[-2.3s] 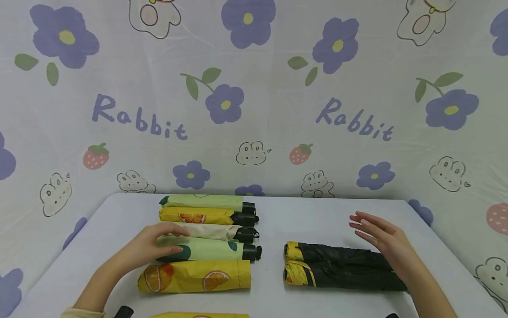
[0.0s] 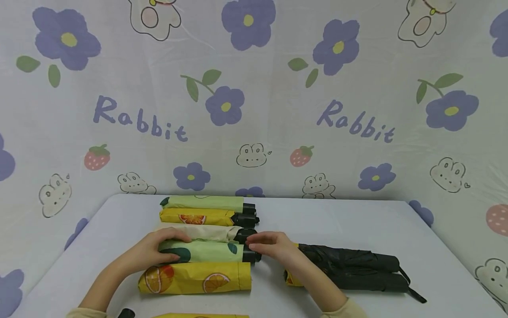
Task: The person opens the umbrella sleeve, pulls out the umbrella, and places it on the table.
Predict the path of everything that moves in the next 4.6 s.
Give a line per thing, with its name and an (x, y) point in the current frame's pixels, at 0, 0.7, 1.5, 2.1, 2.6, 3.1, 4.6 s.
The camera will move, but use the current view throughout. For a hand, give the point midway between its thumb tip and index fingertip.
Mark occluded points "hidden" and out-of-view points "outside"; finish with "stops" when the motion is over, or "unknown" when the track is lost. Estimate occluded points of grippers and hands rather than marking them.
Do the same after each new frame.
black folded umbrella with green tip: (249, 254) (249, 254) (248, 254) (246, 249) (246, 247) (249, 246) (267, 244)
right hand: (254, 233) (250, 245) (249, 243) (247, 237) (249, 234) (258, 231) (295, 225)

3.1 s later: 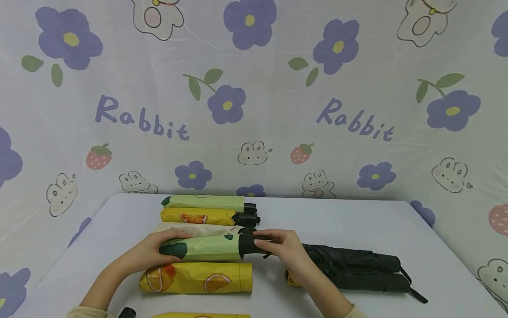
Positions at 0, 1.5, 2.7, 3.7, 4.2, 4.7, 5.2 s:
black folded umbrella with green tip: (249, 244) (267, 243) (289, 239) (325, 233) (338, 237) stops
right hand: (258, 229) (295, 223) (330, 216) (363, 216) (374, 221) (370, 224) (369, 230)

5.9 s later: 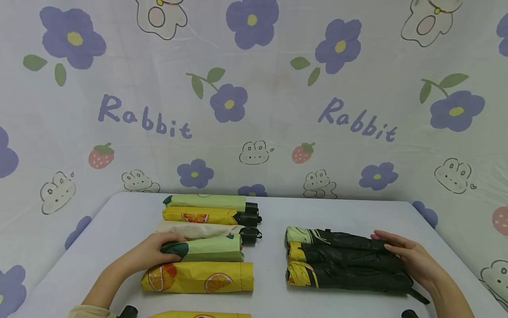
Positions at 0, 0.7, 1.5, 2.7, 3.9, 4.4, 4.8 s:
left hand: (196, 244) (197, 243) (197, 244) (199, 240) (198, 224) stops
right hand: (370, 230) (370, 230) (372, 233) (372, 218) (318, 202) (289, 205) (271, 210)

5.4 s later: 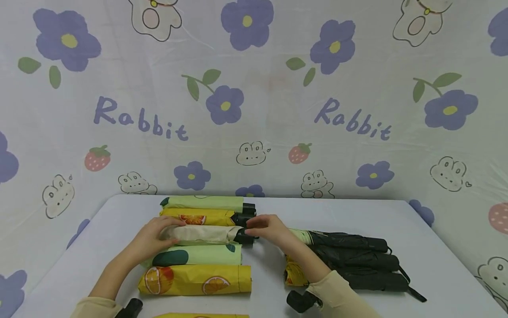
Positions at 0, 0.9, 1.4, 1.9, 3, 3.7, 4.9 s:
black folded umbrella with green tip: (244, 237) (245, 236) (243, 234) (240, 231) (240, 227) (248, 227) (268, 225)
right hand: (252, 221) (250, 229) (249, 226) (247, 223) (250, 217) (263, 213) (295, 206)

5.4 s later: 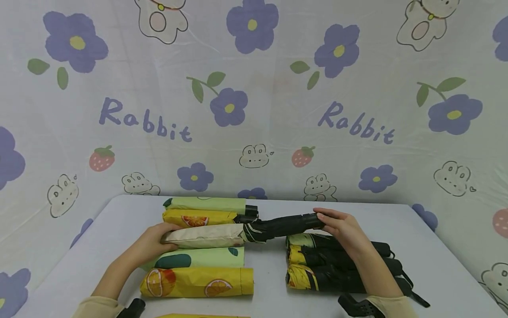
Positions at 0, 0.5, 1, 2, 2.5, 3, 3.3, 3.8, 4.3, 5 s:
black folded umbrella with green tip: (278, 227) (292, 224) (309, 221) hidden hidden (338, 227) (334, 227) stops
right hand: (315, 205) (333, 206) (348, 206) unknown

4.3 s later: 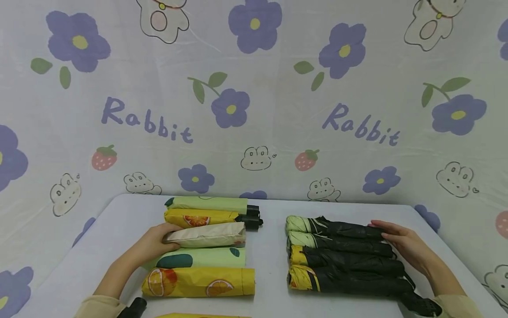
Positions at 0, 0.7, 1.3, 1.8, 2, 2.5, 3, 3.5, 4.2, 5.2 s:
left hand: (194, 232) (194, 232) (194, 232) (194, 232) (194, 232) (196, 228) (194, 213) (199, 204) (208, 197) (211, 205)
right hand: (368, 220) (363, 223) (363, 224) (369, 224) (370, 221) (370, 207) (351, 194) (323, 191) (296, 188) (266, 206)

